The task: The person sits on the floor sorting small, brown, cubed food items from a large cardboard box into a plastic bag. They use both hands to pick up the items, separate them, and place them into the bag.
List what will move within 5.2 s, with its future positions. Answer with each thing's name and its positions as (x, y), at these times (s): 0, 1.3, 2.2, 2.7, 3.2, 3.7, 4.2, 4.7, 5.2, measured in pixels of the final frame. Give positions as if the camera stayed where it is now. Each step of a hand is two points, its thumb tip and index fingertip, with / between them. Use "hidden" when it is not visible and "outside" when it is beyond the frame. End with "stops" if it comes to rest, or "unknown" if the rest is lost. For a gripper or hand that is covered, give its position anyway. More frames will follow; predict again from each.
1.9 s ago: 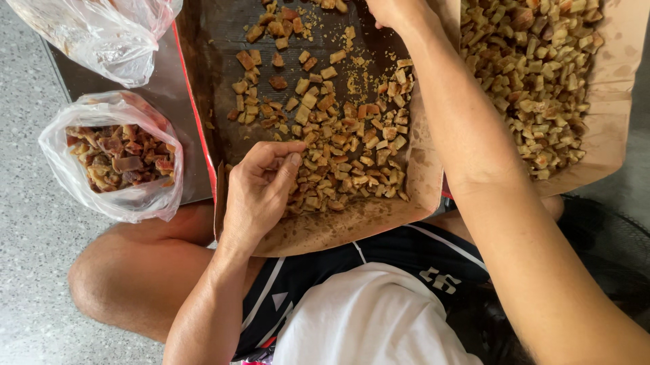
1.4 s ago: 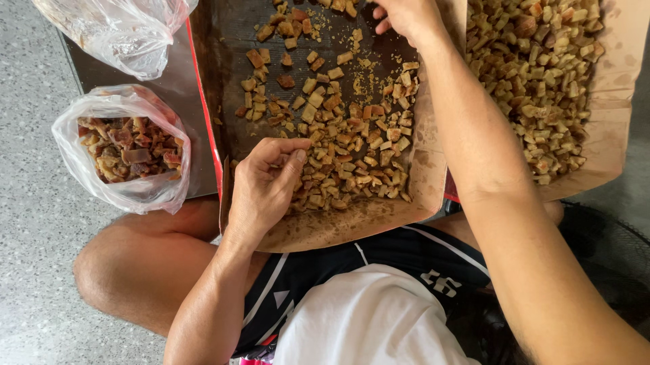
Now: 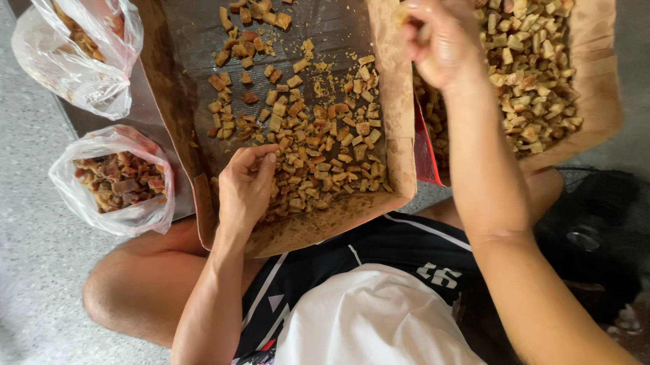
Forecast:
handful of brown food cubes: (222, 106) (222, 106) (218, 77) (215, 92) (220, 89) (231, 105) (238, 67) (261, 68) (369, 61)
left hand: (273, 156)/(273, 146) (302, 173)/(313, 160) (226, 88)/(214, 74) (207, 83)/(198, 71) (217, 87)/(213, 72) (231, 73)/(226, 76) (253, 77)/(245, 69) (284, 71)/(264, 68) (342, 60)/(338, 57)
right hand: (411, 5)/(421, 6) (347, 113)/(325, 97) (341, 120)/(331, 102) (342, 121)/(332, 102) (344, 124)/(333, 106) (344, 127)/(335, 111) (346, 127)/(334, 110) (344, 129)/(336, 113) (341, 126)/(336, 117)

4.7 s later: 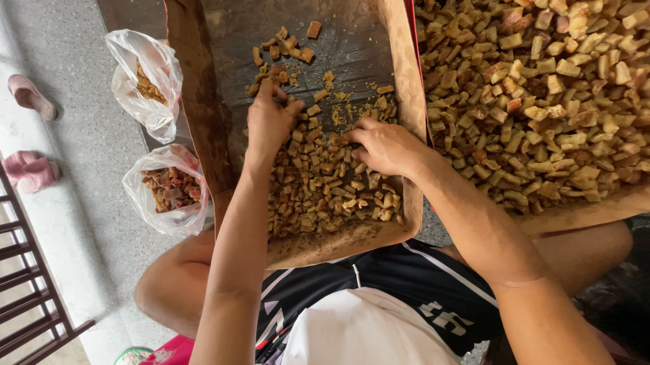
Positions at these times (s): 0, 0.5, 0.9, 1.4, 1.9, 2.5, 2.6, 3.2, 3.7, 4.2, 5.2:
handful of brown food cubes: (281, 99) (367, 95) (484, 90) hidden hidden hidden hidden hidden hidden hidden hidden
reddish-brown square food piece: (314, 29) (314, 29) (314, 29) (314, 29) (314, 29) (314, 29) (314, 29) (314, 29) (314, 29) (314, 22) (333, 18)
left hand: (300, 102)/(282, 100) (336, 97)/(339, 91) (494, 96)/(498, 61) (272, 173)/(280, 166) (260, 171)/(268, 165) (248, 172)/(256, 167) (248, 171)/(255, 167) (244, 171)/(251, 167) (246, 172)/(254, 167) stops
right hand: (357, 157)/(353, 139) (357, 152)/(355, 142) (356, 156)/(350, 139) (340, 147)/(336, 137) (283, 75)/(278, 60) (290, 71)/(278, 51) (283, 73)/(274, 58) (283, 77)/(277, 66) (270, 93)/(283, 85) (307, 21)/(322, 23) (316, 33)/(319, 12)

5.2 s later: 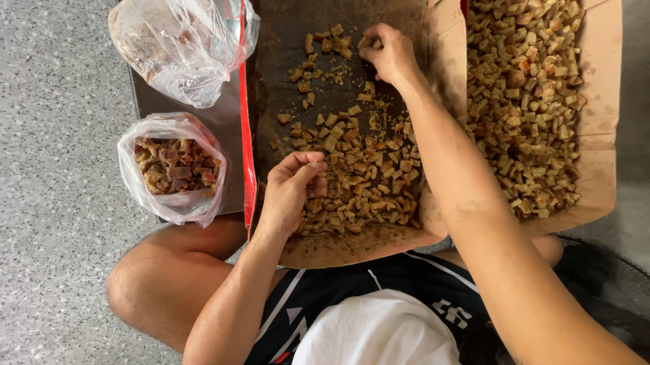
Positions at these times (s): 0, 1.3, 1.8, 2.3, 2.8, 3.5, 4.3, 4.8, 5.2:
handful of brown food cubes: hidden hidden hidden (332, 100) (344, 115) (305, 114) (373, 115) (316, 106) (322, 101)
left hand: (316, 161)/(320, 158) (317, 165)/(320, 161) (318, 164)/(324, 162) (318, 165)/(325, 162) (321, 166)/(326, 162) (325, 168)/(329, 164) stops
right hand: (362, 51)/(367, 35) (366, 96)/(355, 90) (344, 89)/(336, 86) (322, 83)/(317, 88) (351, 97)/(340, 102) (307, 111)/(302, 114) (360, 93)/(355, 99) (318, 105)/(315, 107) (309, 92)/(312, 81)

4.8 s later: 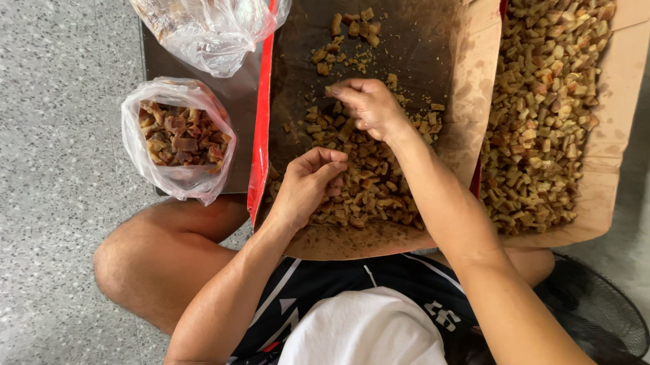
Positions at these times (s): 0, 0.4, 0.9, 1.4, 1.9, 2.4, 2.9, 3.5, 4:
handful of brown food cubes: (333, 93) (343, 90) (360, 84) (368, 82) (344, 70) (406, 106) hidden hidden hidden
handful of brown food cubes: (370, 29) (370, 29) (370, 29) (370, 29) (370, 29) (370, 29) (370, 29) (370, 29) (394, 42)
right hand: (336, 92)/(331, 94) (327, 77)/(332, 65) (365, 82)/(344, 81) (362, 52)/(350, 74) (332, 66)/(332, 61) (425, 91)/(408, 94) (553, 90)/(553, 85) (393, 50)/(393, 35) (409, 32)/(398, 33)

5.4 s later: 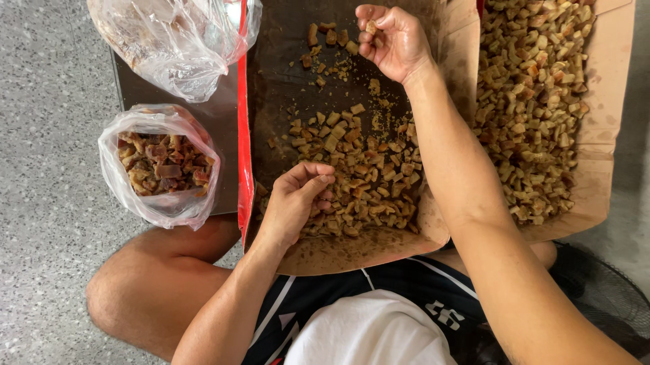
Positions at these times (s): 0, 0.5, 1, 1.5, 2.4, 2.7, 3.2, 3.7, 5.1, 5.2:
handful of brown food cubes: (374, 32) (365, 42) (379, 41) (383, 50) (389, 70) (425, 103) hidden hidden hidden hidden
small pale yellow food piece: (374, 86) (374, 86) (374, 86) (374, 86) (374, 86) (374, 86) (374, 86) (373, 91) (415, 168) (414, 167)
right hand: (379, 23)/(362, 14) (346, 46)/(351, 41) (383, 21)/(372, 31) (310, 65)/(308, 51) (422, 35)/(381, 32) (438, 75)/(422, 69) (532, 108)/(540, 93) (376, 91)/(373, 86) (421, 168)/(392, 158) (426, 161)/(391, 160)

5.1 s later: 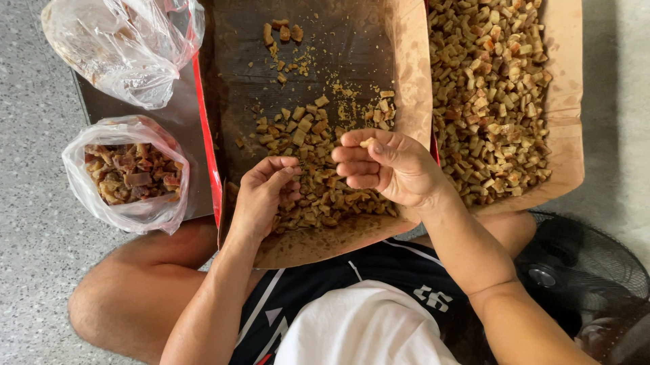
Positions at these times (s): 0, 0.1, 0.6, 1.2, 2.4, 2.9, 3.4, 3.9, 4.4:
handful of brown food cubes: (282, 31) (282, 31) (282, 31) (282, 31) (282, 31) (306, 31) (288, 31) (263, 13) (320, 60)
right hand: (375, 143)/(347, 138) (380, 136)/(348, 140) (377, 147)/(349, 141) (352, 90)/(339, 74) (302, 23)/(304, 19) (307, 11)/(299, 17) (283, 35)/(282, 21) (263, 19)/outside (327, 42)/(314, 39)

